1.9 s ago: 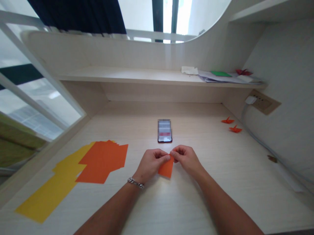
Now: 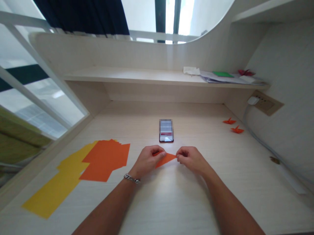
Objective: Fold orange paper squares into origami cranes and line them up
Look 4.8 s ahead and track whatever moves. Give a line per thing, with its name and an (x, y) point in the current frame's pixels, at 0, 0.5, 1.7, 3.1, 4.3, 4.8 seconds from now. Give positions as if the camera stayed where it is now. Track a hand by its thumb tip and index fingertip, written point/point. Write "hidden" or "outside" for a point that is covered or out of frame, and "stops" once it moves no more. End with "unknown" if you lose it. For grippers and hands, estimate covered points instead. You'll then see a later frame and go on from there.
folded orange origami paper: (166, 159) (166, 159) (171, 154) (168, 164) (165, 165) (165, 164)
right hand: (179, 157)/(176, 160) (174, 155)/(174, 158) (178, 145)/(174, 147) (171, 158)/(169, 156) (171, 158)/(168, 159) (172, 156)/(172, 151)

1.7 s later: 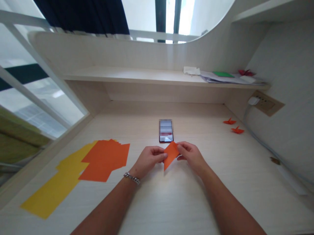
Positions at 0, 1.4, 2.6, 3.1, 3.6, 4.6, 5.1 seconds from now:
folded orange origami paper: (171, 154) (168, 164) (165, 166) (165, 164) (166, 164) (165, 166) (165, 161)
right hand: (178, 146)/(174, 148) (171, 159)/(169, 157) (170, 159)/(168, 159) (171, 156)/(172, 152) (172, 154)/(174, 148) (173, 154)/(172, 156) (172, 153)/(172, 157)

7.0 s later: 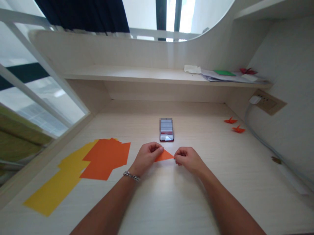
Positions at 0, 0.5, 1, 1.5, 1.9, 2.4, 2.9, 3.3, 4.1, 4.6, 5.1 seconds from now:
folded orange origami paper: (164, 155) (167, 158) (161, 149) (169, 165) (172, 162) (171, 160) (172, 156) stops
left hand: (164, 148)/(163, 152) (168, 152)/(167, 154) (161, 143)/(160, 145) (168, 157)/(170, 160) (165, 160)/(172, 157) (168, 155)/(171, 153) (171, 154)/(168, 153) (174, 160)/(170, 155) (173, 160)/(169, 156) (172, 158)/(170, 157) (172, 157)/(170, 157)
right hand: (177, 158)/(175, 161) (174, 155)/(172, 156) (177, 148)/(176, 150) (174, 153)/(174, 156) (177, 150)/(177, 153) (177, 146)/(177, 151) (172, 150)/(172, 153) (172, 150)/(170, 149) (171, 153)/(169, 150) (171, 153)/(170, 150) (172, 151)/(170, 150)

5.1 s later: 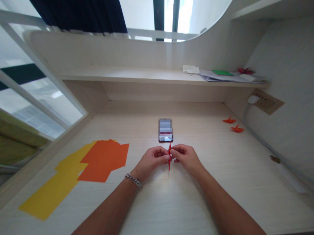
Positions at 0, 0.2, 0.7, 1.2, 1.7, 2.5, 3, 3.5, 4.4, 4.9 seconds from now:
left hand: (171, 158)/(169, 157) (171, 156)/(169, 156) (169, 151)/(167, 145) (167, 150)/(170, 148) (167, 151)/(167, 147) (168, 152)/(169, 149) (168, 150)/(166, 154) (171, 155)/(168, 151) (171, 154)/(171, 155) (173, 157)/(171, 159)
right hand: (171, 151)/(169, 150) (172, 151)/(169, 149) (174, 152)/(169, 149) (173, 153)/(170, 149) (172, 152)/(172, 148) (171, 151)/(172, 152) (171, 150)/(172, 151) (173, 150)/(174, 146) (173, 149)/(173, 150) (173, 149)/(173, 150)

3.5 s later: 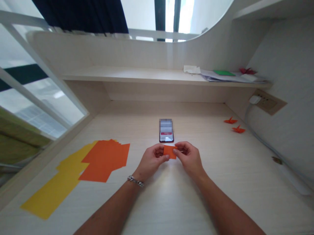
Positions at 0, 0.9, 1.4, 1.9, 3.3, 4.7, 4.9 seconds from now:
left hand: (172, 156)/(169, 151) (172, 155)/(172, 156) (173, 157)/(172, 159) (172, 156)/(171, 155) (167, 149)/(166, 151) (168, 149)/(169, 152) (168, 149)/(169, 152)
right hand: (174, 150)/(175, 146) (174, 149)/(174, 150) (174, 150)/(174, 150) (171, 154)/(174, 147) (170, 154)/(172, 157) (174, 148)/(175, 151) (174, 148)/(174, 150)

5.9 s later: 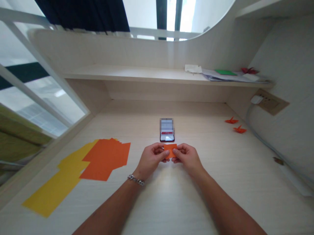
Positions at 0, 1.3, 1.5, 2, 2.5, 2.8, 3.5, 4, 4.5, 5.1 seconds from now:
folded orange origami paper: (171, 151) (172, 156) (173, 155) (171, 152) (172, 153) (170, 155) (169, 160) (168, 161) stops
left hand: (170, 151)/(169, 149) (167, 154)/(170, 150) (168, 154)/(171, 152) (168, 151)/(170, 149) (173, 156)/(169, 156) (169, 152)/(168, 152) (168, 156)/(168, 153) (167, 156)/(168, 154) (166, 156)/(167, 153) (164, 156)/(167, 154)
right hand: (173, 150)/(174, 151) (174, 149)/(173, 146) (173, 150)/(173, 153) (174, 148)/(174, 151) (176, 147)/(175, 149) (173, 151)/(174, 151) (172, 157)/(170, 154) (172, 158)/(170, 153) (172, 158)/(169, 152) (172, 161)/(169, 155)

